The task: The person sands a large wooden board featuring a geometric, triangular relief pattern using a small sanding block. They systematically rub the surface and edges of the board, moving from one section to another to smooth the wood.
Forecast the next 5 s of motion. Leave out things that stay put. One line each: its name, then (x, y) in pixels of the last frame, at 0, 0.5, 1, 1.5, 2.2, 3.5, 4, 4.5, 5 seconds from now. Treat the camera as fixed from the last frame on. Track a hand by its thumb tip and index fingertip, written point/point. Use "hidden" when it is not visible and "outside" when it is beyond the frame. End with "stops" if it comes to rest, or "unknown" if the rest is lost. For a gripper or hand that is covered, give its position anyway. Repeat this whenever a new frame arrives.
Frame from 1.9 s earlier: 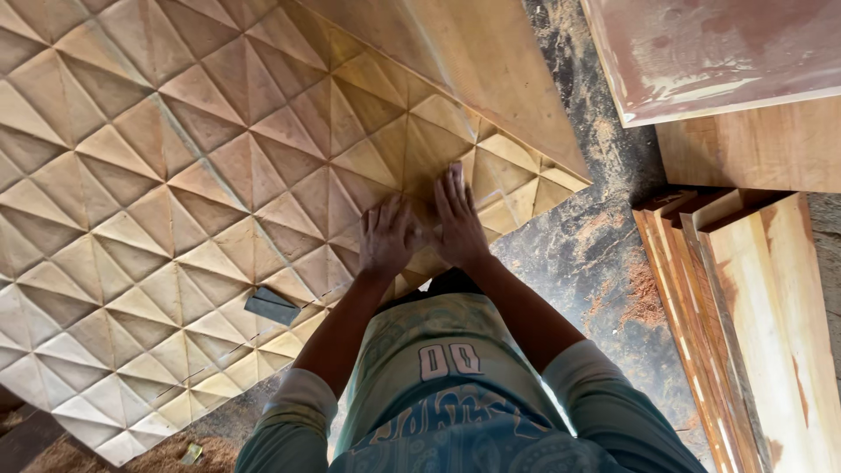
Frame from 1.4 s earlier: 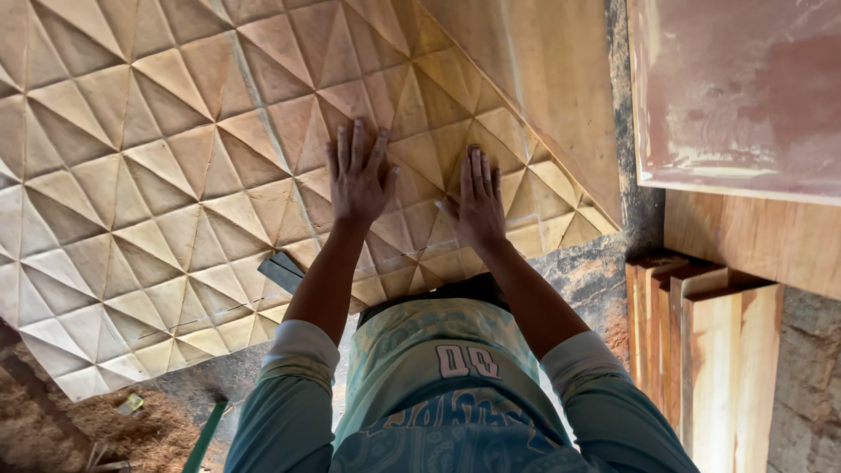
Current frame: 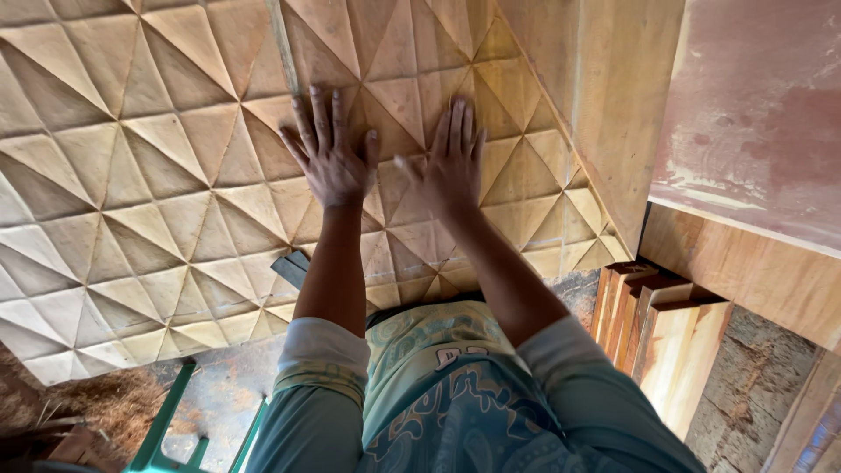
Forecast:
small folded reddish-brown sandpaper: (456, 102) (457, 124) (456, 126) (455, 128) hidden hidden hidden hidden hidden
left hand: (371, 131)/(333, 93) (371, 129)/(334, 90) (372, 131)/(335, 92) (460, 159)/(444, 120) (471, 166)/(460, 122) (482, 166)/(465, 114) (480, 161)/(459, 112) (481, 165)/(459, 115) (484, 178)/(466, 123)
right hand: (396, 167)/(448, 116) (397, 170)/(449, 120) (420, 144)/(464, 105) (539, 141)/(590, 122) (546, 138)/(592, 119) stops

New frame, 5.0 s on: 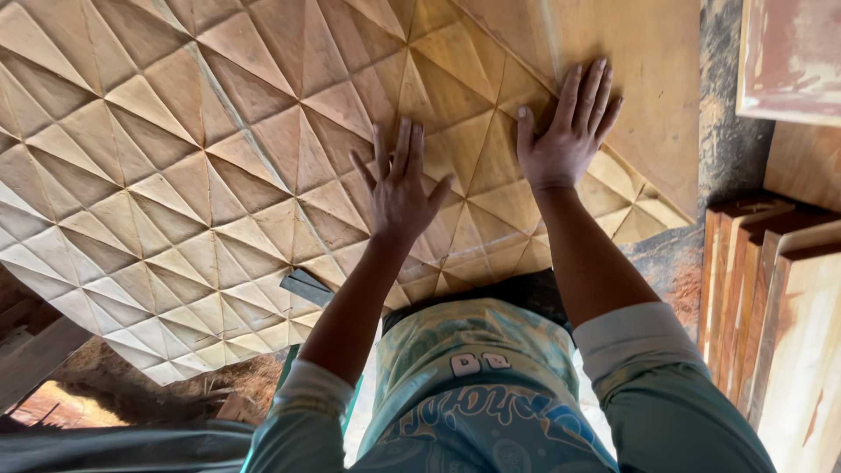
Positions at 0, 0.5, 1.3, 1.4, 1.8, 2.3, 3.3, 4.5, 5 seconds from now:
small folded reddish-brown sandpaper: hidden (416, 100) hidden hidden hidden (420, 81) (402, 88) (406, 102) (418, 132)
left hand: (455, 165)/(416, 110) (464, 157)/(416, 110) (461, 136)/(413, 83) (461, 136)/(415, 82) (465, 144)/(422, 91) (471, 146)/(424, 98) (439, 144)/(406, 93) (416, 139)/(410, 106) (430, 145)/(421, 112)

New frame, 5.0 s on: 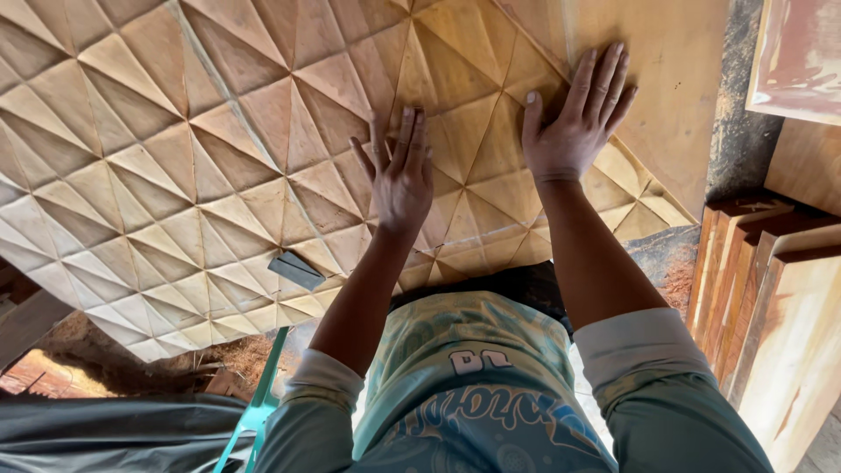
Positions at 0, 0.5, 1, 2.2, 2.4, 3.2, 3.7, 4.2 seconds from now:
left hand: (428, 127)/(419, 92) (425, 130)/(412, 91) (417, 125)/(401, 85) (418, 128)/(406, 91) (429, 124)/(413, 90) (426, 127)/(417, 94) stops
right hand: (539, 84)/(599, 43) (537, 83)/(595, 40) (528, 81)/(588, 37) (527, 97)/(583, 52) (532, 86)/(586, 43) (540, 88)/(597, 46) stops

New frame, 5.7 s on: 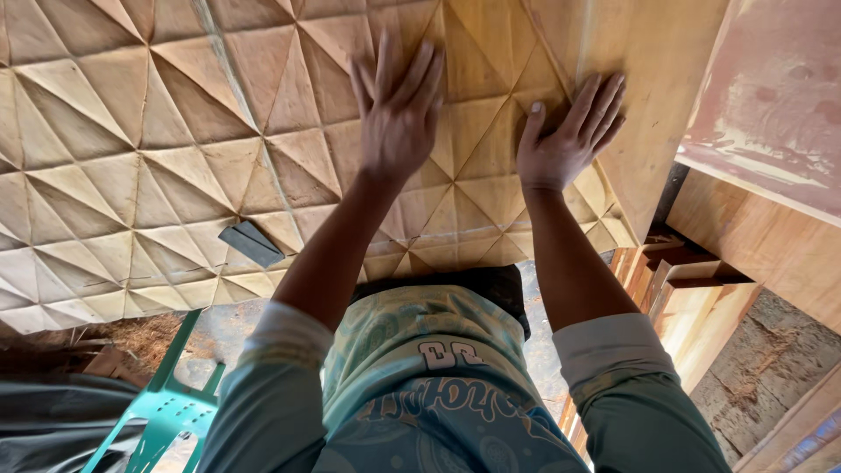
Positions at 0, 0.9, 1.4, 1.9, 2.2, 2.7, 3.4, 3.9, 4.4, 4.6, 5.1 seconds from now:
small folded reddish-brown sandpaper: hidden hidden (430, 97) hidden hidden hidden hidden (604, 397) (722, 365) (801, 282) outside
left hand: (437, 99)/(440, 59) (438, 89)/(441, 42) (431, 113)/(439, 73) (443, 126)/(443, 81) (443, 109)/(442, 61) (435, 169)/(431, 130) (519, 324)/(519, 315) (601, 411)/(594, 399) (711, 372)/(702, 357) (758, 300)/(750, 288) outside
right hand: (545, 107)/(603, 82) (545, 109)/(602, 84) (544, 111)/(601, 87) (544, 110)/(603, 85) (547, 111)/(606, 87) (536, 117)/(594, 89) (547, 261)/(537, 235) (616, 394)/(609, 384) (741, 369)/(739, 365) outside outside

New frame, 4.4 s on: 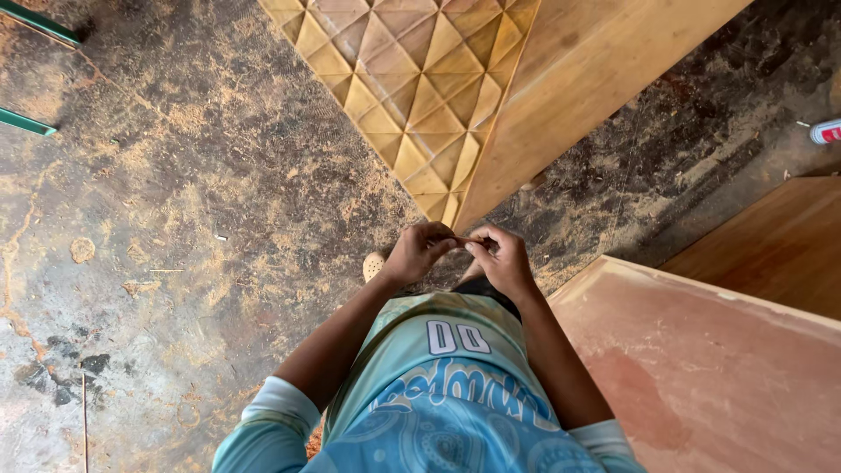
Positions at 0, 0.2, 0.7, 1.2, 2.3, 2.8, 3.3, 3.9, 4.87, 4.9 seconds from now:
small folded reddish-brown sandpaper: (461, 242) (531, 240) (659, 211) (675, 112) hidden hidden outside (484, 3) (457, 14) (456, 16)
left hand: (451, 244)/(451, 240) (505, 237)/(505, 235) (658, 216)/(644, 216) (666, 115)/(659, 119) (510, 61)/(477, 59) (507, 61)/(475, 60) (507, 62)/(475, 62) (506, 61)/(474, 61) (432, 56)/(409, 77) (431, 57)/(409, 79)
right hand: (470, 246)/(472, 243) (553, 245)/(555, 244) (669, 214)/(668, 210) (676, 114)/(674, 112) outside (490, 21)/(464, 11) outside (493, 6)/(488, 1) (493, 36)/(463, 17) (494, 37)/(463, 18)

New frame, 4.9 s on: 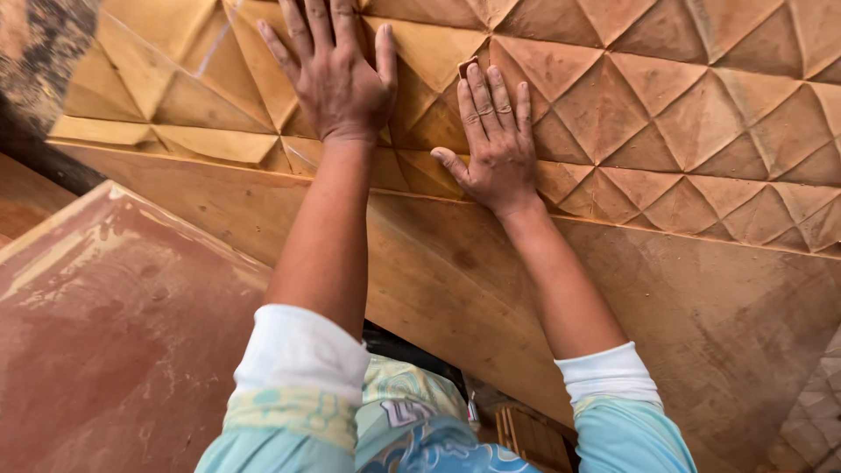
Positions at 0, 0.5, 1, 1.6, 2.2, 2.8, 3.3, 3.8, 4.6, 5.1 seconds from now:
small folded reddish-brown sandpaper: (468, 67) (462, 75) (466, 101) (462, 93) (460, 82) (472, 89) (466, 96) (470, 98) (473, 93) (476, 51)
left hand: (380, 25)/outside (380, 16)/outside (380, 15)/outside (383, 15)/outside (384, 22)/outside (369, 86)/outside (203, 218)/(237, 203) (196, 204)/(232, 185) (399, 57)/(360, 19) (415, 12)/outside
right hand: (436, 149)/(468, 84) (437, 166)/(462, 99) (438, 167)/(458, 103) (440, 171)/(457, 105) (427, 156)/(459, 88) (477, 132)/(471, 95) (476, 136)/(467, 100) (471, 137)/(470, 97) (458, 139)/(472, 99) (423, 138)/(473, 70)

